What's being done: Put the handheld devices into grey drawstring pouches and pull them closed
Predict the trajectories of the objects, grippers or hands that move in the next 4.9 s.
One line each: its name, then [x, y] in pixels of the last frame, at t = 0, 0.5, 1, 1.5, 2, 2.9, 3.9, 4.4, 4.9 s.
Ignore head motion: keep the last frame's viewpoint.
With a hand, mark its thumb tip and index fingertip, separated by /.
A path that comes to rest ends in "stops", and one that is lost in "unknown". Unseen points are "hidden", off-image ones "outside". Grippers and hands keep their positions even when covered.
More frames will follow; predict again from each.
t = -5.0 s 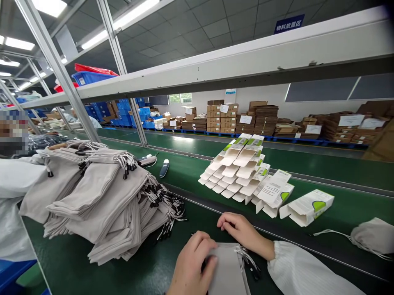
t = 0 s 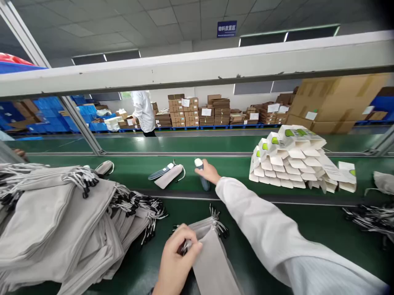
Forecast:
blue-grey handheld device with white cap: [160, 172] [160, 172] [160, 172] [179, 175] [190, 175] [212, 199] hidden hidden [207, 221]
grey drawstring pouch: [214, 264] [223, 268] [246, 212] [316, 171] stops
grey drawstring pouch: hidden hidden [222, 261] [222, 261] [219, 268] [226, 272] hidden hidden outside
left hand: [200, 241]/[195, 250] [201, 227]/[196, 233] [195, 233]/[193, 222] [192, 231]/[198, 231] [192, 232]/[195, 237] [196, 232]/[195, 237] [198, 242]/[203, 235] [207, 239]/[205, 240] [218, 232]/[210, 232]
right hand: [196, 169]/[200, 165] [203, 212]/[196, 215] [248, 161]/[245, 172] [187, 167]/[190, 165] [198, 162]/[199, 166] [215, 186]/[216, 184] unknown

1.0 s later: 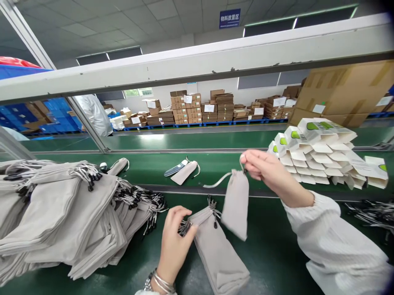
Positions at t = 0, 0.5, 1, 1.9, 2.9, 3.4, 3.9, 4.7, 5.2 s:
blue-grey handheld device with white cap: [175, 168] [180, 171] [189, 170] [206, 193] hidden hidden [204, 209] hidden hidden
grey drawstring pouch: [236, 203] [302, 163] stops
grey drawstring pouch: [219, 254] [219, 254] [205, 252] [211, 255] hidden hidden [185, 278] [203, 240] [203, 240]
left hand: [193, 225]/[191, 215] [190, 223]/[196, 224] [190, 224]/[193, 229] [194, 224]/[192, 229] [195, 233]/[200, 227] [203, 230]/[202, 231] [212, 224]/[206, 224] [189, 216]/[190, 221] [171, 210]/[170, 220]
right hand: [243, 156]/[240, 166] [187, 163]/[191, 161] [197, 158]/[198, 162] [212, 180]/[212, 179] unknown

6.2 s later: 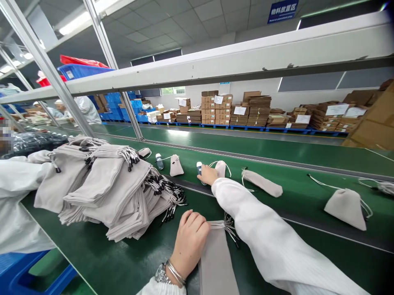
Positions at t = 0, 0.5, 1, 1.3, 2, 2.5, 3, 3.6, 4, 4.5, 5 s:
blue-grey handheld device with white cap: [201, 170] [220, 179] [226, 199] [217, 206] hidden hidden hidden hidden hidden hidden hidden
blue-grey handheld device with white cap: [159, 161] [159, 161] [159, 161] [159, 161] [159, 161] [159, 161] [167, 171] [207, 218] hidden hidden hidden
grey drawstring pouch: [217, 261] [218, 265] [223, 270] [224, 259] [229, 223] [242, 181] stops
grey drawstring pouch: hidden hidden hidden hidden [201, 251] [201, 251] [211, 249] [216, 249] [213, 247] [256, 209] [281, 186]
grey drawstring pouch: hidden hidden hidden hidden hidden hidden hidden hidden hidden [214, 252] [214, 262]
left hand: [204, 225]/[208, 233] [207, 224]/[210, 230] [214, 229]/[212, 237] [213, 222]/[211, 229] [192, 216]/[190, 214] [205, 227]/[208, 232] [204, 227]/[206, 238] [212, 226]/[206, 231] [175, 206]/[172, 207] [208, 230]/[213, 230] [194, 210]/[195, 207]
right hand: [198, 174]/[200, 169] [217, 175]/[218, 172] [217, 202]/[224, 177] [223, 199]/[211, 199] [262, 179]/[253, 177] [195, 176]/[195, 171] unknown

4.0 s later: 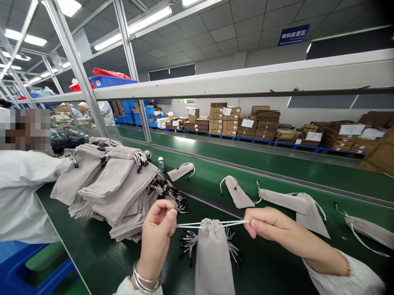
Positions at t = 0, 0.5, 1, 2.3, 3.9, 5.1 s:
blue-grey handheld device with white cap: [161, 164] [161, 164] [161, 164] [161, 164] [161, 164] [216, 190]
grey drawstring pouch: [214, 258] [260, 224] [289, 204] [289, 204] [289, 204] hidden
grey drawstring pouch: hidden [214, 263] [213, 274] [213, 274] [213, 274] hidden
left hand: [179, 210]/[176, 211] [209, 241]/[214, 242] [197, 217]/[197, 215] [202, 226]/[195, 207] [227, 258]/[235, 237] [218, 240]/[210, 244]
right hand: [246, 217]/[252, 237] [256, 185]/[249, 179] [227, 209]/[224, 212] [228, 211]/[223, 213] [237, 195]/[213, 193] [215, 186]/[219, 179]

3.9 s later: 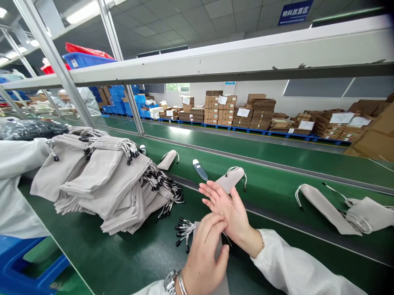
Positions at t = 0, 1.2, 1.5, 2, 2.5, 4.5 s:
blue-grey handheld device with white cap: [200, 170] [214, 178] [220, 200] hidden hidden hidden
blue-grey handheld device with white cap: [142, 150] [142, 150] [142, 150] [142, 150] [142, 150] [184, 168]
grey drawstring pouch: [220, 275] hidden hidden [201, 233] hidden hidden
left hand: [222, 245]/[229, 225] [212, 228]/[204, 231] [216, 239]/[205, 233] [171, 202]/[171, 207] [194, 230]/[205, 225] [207, 239]/[209, 238]
right hand: [231, 184]/[208, 183] [209, 177]/[213, 169] [217, 201]/[220, 178] unknown

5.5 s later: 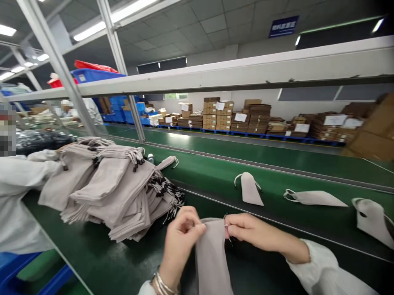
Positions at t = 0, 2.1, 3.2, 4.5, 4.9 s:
grey drawstring pouch: [212, 254] [300, 192] stops
small stack of grey drawstring pouches: hidden [287, 276] [211, 270] [214, 284] [213, 277]
right hand: [226, 226]/[227, 235] [296, 278]/[286, 237] [227, 243]/[219, 236] [217, 226]/[214, 231] [236, 214]/[228, 211]

